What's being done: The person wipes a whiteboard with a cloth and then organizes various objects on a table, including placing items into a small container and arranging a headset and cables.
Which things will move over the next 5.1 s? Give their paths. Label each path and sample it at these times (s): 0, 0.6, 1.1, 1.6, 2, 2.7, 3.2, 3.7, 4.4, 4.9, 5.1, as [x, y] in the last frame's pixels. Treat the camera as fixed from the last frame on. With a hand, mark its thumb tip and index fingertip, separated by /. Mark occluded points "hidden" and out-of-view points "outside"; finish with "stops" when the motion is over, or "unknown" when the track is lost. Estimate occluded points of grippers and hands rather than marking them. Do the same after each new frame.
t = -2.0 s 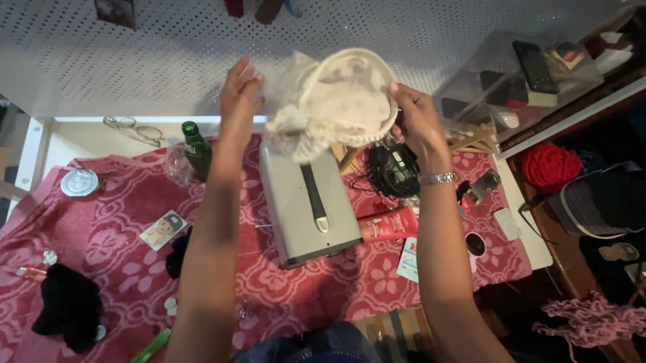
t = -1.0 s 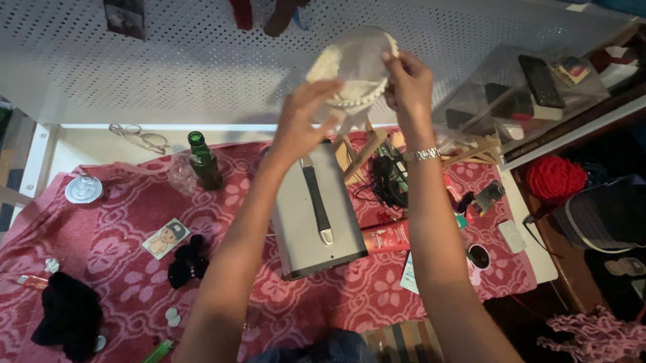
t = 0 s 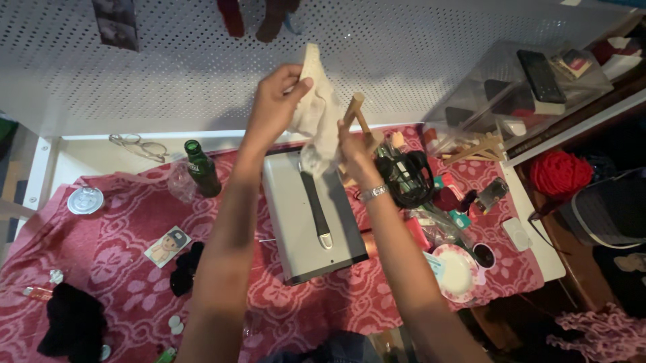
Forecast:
cream lace headband cloth: [317, 109] [313, 109] [351, 69] [381, 8] outside [309, 5] [315, 16] [338, 21] [331, 18] [321, 21] [317, 24]
left hand: [309, 83]/[308, 77] [306, 73]/[310, 66] [357, 110]/[360, 82] [350, 42]/[358, 10] [342, 27]/[346, 13] [310, 54]/[299, 34] [315, 37]/[302, 22] [305, 25]/[294, 20] [303, 25]/[301, 21] [296, 27]/[292, 15] [302, 35]/[297, 26]
right hand: [340, 120]/[335, 139] [336, 125]/[313, 128] [358, 68]/[354, 66] [427, 4]/outside outside [315, 22]/outside [340, 4]/[333, 1] [414, 3]/outside [384, 3]/[387, 6] [368, 5]/[366, 3] unknown

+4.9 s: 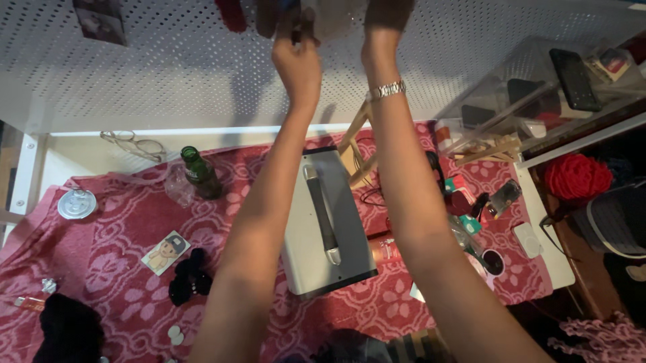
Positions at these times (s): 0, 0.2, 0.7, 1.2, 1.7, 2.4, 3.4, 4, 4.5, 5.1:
black sunglasses: [479, 206] [479, 206] [479, 206] [479, 206] [479, 206] [503, 209] [407, 162] [400, 126] [443, 64] [403, 6]
left hand: [308, 23]/[303, 8] [313, 32]/[308, 21] [363, 121]/[363, 93] [420, 213]/[439, 205] [467, 260]/[456, 243] [490, 236]/[489, 226] [383, 204]/[376, 196] [372, 145]/[366, 130] [427, 3]/outside outside

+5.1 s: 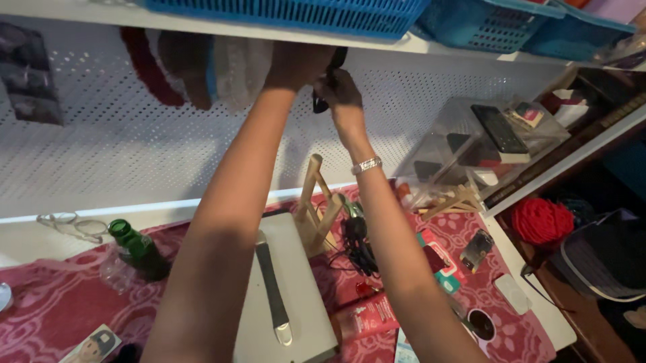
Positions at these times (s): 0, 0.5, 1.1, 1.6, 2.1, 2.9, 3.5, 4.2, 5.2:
red-lensed sunglasses: [366, 288] [366, 288] [366, 288] [366, 288] [366, 288] [366, 288] [366, 288] [403, 308] [349, 219]
red lotion tube: [366, 318] [366, 318] [366, 318] [366, 318] [366, 318] [393, 306] [351, 312] [351, 331] [351, 331]
left hand: [337, 35]/[330, 26] [340, 36]/[334, 30] [321, 57]/[317, 49] [298, 149]/[301, 133] [332, 287]/[333, 273] [383, 319]/[380, 294] [371, 337]/[337, 314] [406, 319]/[413, 303] [326, 204]/[338, 202]
right hand: [318, 84]/[322, 76] [325, 83]/[335, 69] [315, 95]/[331, 79] [319, 113]/[343, 96] [360, 301]/[365, 279] [443, 316]/[437, 308] [385, 317]/[392, 299] [432, 295]/[423, 294] [377, 242]/[369, 227]

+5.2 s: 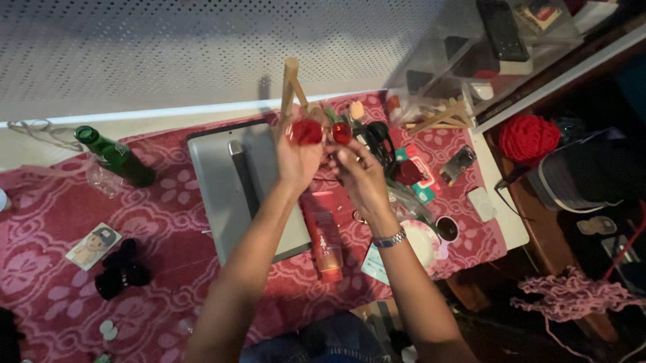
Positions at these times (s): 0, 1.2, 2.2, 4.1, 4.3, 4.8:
red-lensed sunglasses: [323, 132] [384, 61] outside outside hidden hidden
left hand: [291, 116]/[305, 113] [350, 101]/[345, 79] [317, 122]/[315, 105] [316, 127]/[318, 118] [310, 137]/[307, 111] [389, 267]/[399, 240]
right hand: [343, 155]/[337, 140] [371, 74]/[367, 66] outside outside [360, 80]/[353, 56] [416, 244]/[395, 233]

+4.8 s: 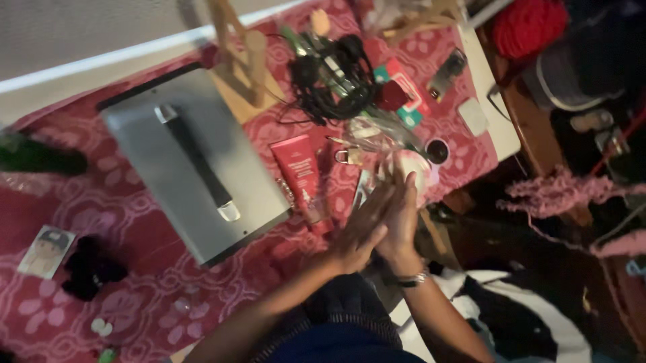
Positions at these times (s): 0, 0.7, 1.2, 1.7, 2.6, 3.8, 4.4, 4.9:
pearl-beaded wire hair accessory: [286, 192] [286, 192] [286, 192] hidden hidden [365, 133] [389, 88] [381, 106]
left hand: [381, 229]/[389, 195] [384, 222]/[386, 210] [403, 160]/[402, 149] [375, 138]/[370, 124] [313, 265]/[302, 249] [314, 169]/[337, 147] [330, 121]/[341, 112] [371, 119]/[380, 108]
right hand: [407, 190]/[383, 179] [406, 193]/[403, 171] [409, 112]/[422, 90] [329, 32]/[330, 17] [297, 213]/[298, 204] [394, 114]/[391, 117] [434, 62]/[428, 66] [411, 69]/[402, 67]

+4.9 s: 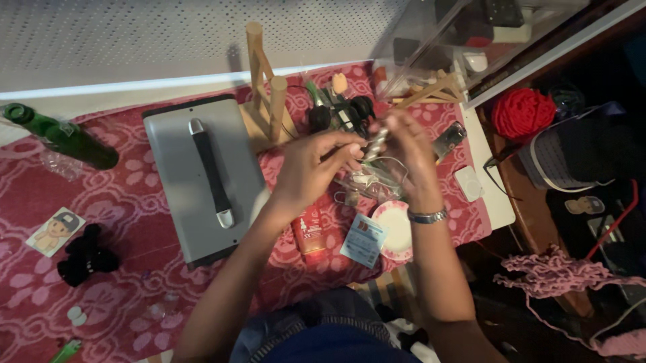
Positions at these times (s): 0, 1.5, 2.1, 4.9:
left hand: [355, 146]/[364, 139] [357, 154]/[360, 149] [359, 152]/[364, 149] outside
right hand: [398, 118]/[391, 116] [372, 202]/[375, 196] [395, 162]/[400, 157] outside

